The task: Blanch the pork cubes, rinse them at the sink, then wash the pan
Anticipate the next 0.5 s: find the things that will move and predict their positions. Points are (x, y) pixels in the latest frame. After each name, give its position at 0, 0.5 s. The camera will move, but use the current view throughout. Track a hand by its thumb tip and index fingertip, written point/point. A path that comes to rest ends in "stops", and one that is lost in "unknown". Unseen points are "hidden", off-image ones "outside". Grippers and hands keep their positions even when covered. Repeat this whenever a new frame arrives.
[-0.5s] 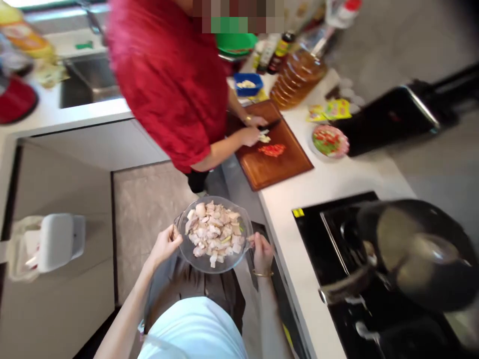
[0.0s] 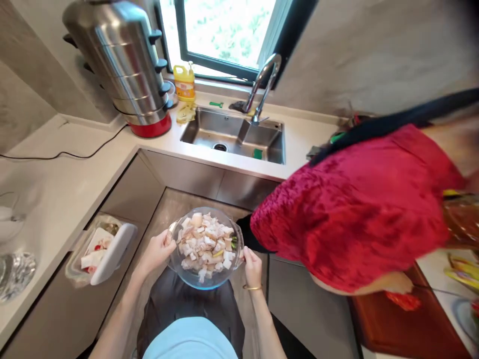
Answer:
clear glass bowl with handles: (206, 247) (229, 141)
left hand: (173, 243)/(167, 246) (206, 135)/(202, 136)
right hand: (246, 247)/(244, 261) (255, 143)/(252, 155)

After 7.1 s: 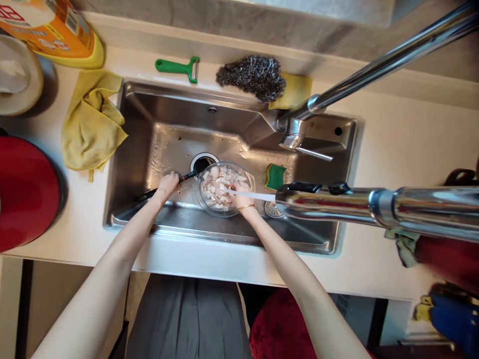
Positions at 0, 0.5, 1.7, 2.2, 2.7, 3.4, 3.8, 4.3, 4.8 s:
black spatula: (171, 183) (180, 160) (175, 161) stops
left hand: (178, 183)/(176, 179) (178, 169)/(174, 167) (199, 180)/(199, 172) (199, 182)/(198, 173) (195, 181)/(195, 173) (196, 179)/(196, 172) (198, 181)/(197, 174) (198, 182)/(197, 174) (217, 201)/(222, 175)

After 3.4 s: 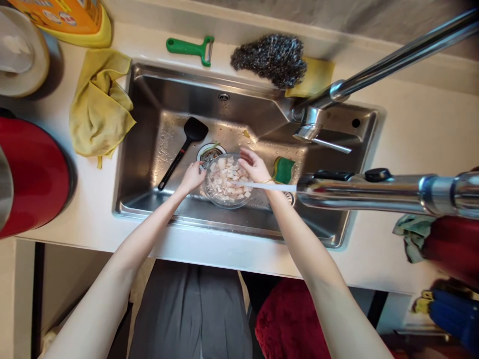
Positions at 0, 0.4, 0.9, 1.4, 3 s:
left hand: (203, 170)/(203, 164) (205, 173)/(205, 166) (205, 173)/(204, 166) (224, 194)/(230, 167) (231, 176)/(238, 170)
right hand: (236, 159)/(237, 149) (225, 191)/(221, 176) (223, 187)/(232, 166) (230, 196)/(221, 183) (232, 168)/(231, 171)

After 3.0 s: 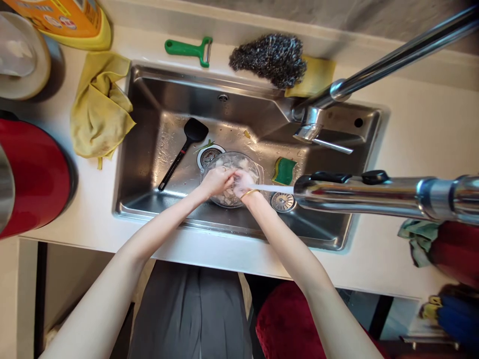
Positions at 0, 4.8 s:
left hand: (231, 177)/(237, 171) (223, 193)/(230, 171)
right hand: (232, 169)/(231, 172) (230, 187)/(232, 170)

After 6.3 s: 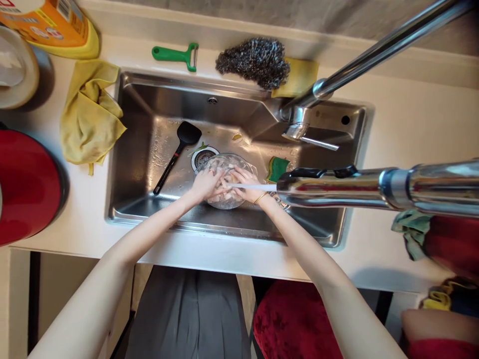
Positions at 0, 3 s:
left hand: (225, 190)/(225, 168) (235, 187)/(236, 187)

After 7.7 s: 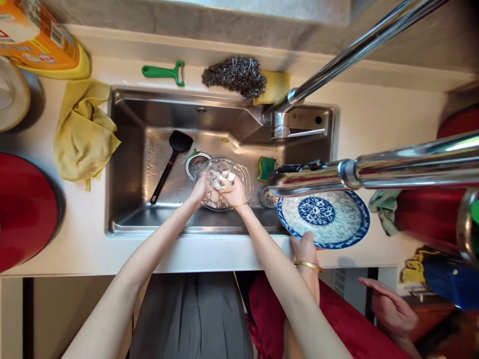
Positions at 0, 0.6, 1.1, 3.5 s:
handful of pork cubes: (222, 181) (234, 179) (289, 196) (306, 222)
left hand: (205, 172)/(215, 174) (217, 179)/(230, 182) (232, 179)/(242, 176) (216, 177)/(216, 179)
right hand: (216, 188)/(223, 177) (226, 191)/(233, 174) (277, 210)/(287, 190) (214, 203)/(219, 177)

